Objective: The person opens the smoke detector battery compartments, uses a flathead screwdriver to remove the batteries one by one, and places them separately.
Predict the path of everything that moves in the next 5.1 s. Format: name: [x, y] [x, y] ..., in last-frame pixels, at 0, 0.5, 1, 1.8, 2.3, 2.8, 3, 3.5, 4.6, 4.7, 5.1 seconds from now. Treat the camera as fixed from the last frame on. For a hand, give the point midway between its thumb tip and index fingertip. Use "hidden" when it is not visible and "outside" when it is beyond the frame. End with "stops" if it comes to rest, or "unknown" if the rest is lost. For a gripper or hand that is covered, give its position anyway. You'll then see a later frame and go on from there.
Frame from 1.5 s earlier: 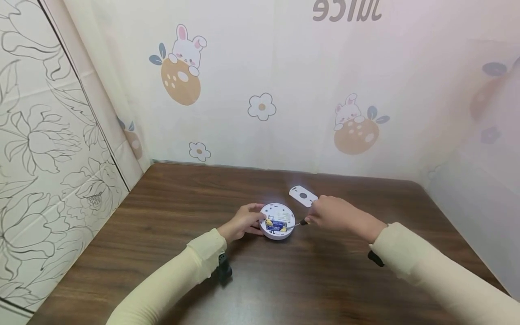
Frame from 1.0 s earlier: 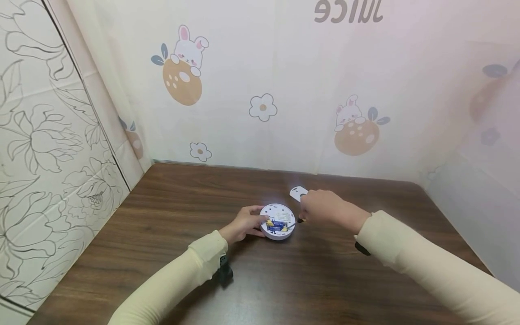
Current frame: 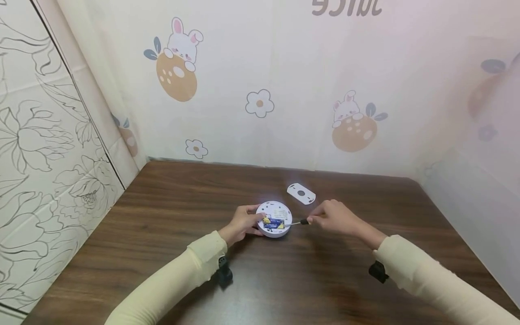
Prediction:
yellow-handled screwdriver: [308, 221] [310, 226] [311, 228] [310, 229] [310, 228] [312, 227] [312, 227] [315, 226] [337, 213] stops
right hand: [316, 222] [317, 226] [317, 228] [317, 231] [317, 230] [318, 229] [319, 229] [322, 227] [343, 213] [344, 213] [343, 217]

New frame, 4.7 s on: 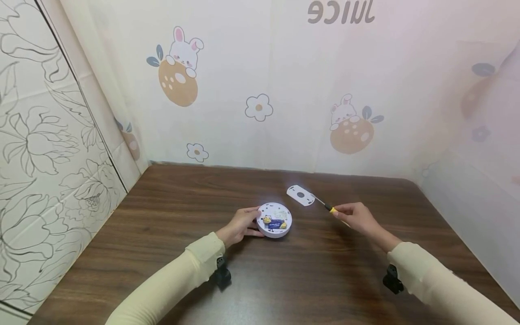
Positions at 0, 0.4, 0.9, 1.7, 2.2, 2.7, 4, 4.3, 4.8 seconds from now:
yellow-handled screwdriver: [332, 210] [331, 213] [330, 218] [330, 220] stops
right hand: [342, 213] [341, 217] [341, 222] [343, 224] [343, 223] [324, 213] [284, 225] stops

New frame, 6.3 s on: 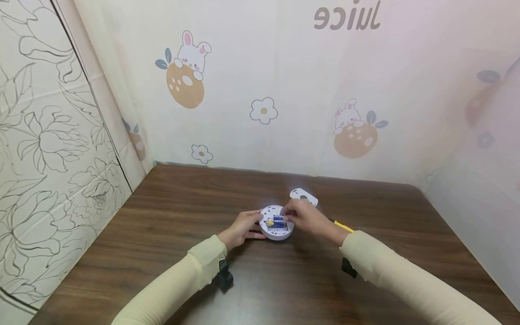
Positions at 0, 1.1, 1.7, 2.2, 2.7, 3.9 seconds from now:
blue and yellow battery: [281, 218] [279, 196] [276, 190] stops
right hand: [290, 218] [288, 197] [285, 189] [286, 190] [285, 191] [289, 189]

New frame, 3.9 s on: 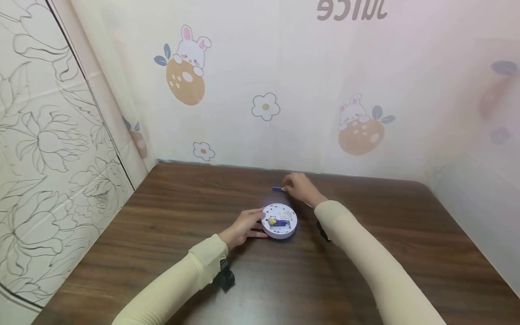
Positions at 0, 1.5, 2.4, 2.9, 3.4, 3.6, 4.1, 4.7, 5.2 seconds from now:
blue and yellow battery: [278, 222] [276, 221] [277, 221] [279, 214] [279, 200] [279, 197] [279, 189] stops
right hand: [292, 187] [281, 221] [281, 224] [284, 216] [285, 204] [285, 200] [287, 193] stops

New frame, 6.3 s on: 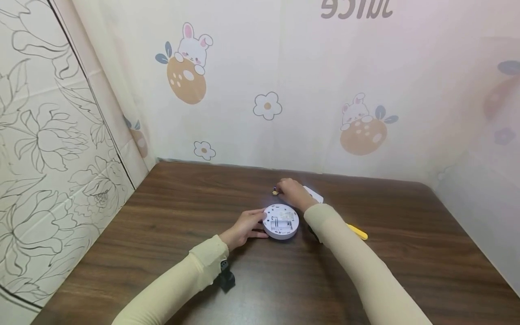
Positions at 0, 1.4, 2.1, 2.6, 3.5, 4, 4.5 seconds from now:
white battery cover plate: [314, 194] [314, 194] [306, 196] [306, 196] [307, 196] [306, 196] [303, 192]
left hand: [275, 213] [275, 214] [275, 214] [275, 214] [273, 217] [269, 224] [271, 222]
right hand: [286, 194] [313, 188] [314, 199] [314, 200] [314, 199] [314, 200] [311, 195]

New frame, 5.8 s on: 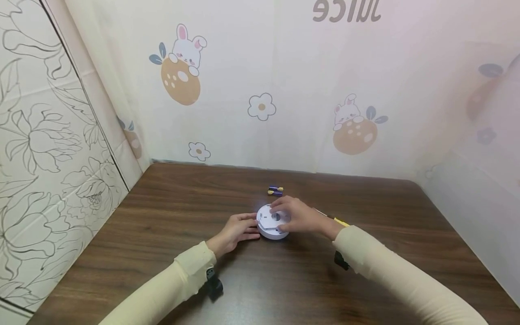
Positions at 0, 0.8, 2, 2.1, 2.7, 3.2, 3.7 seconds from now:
right hand: [280, 221] [281, 223] [281, 221] [284, 220] [290, 223] [289, 223] [291, 216]

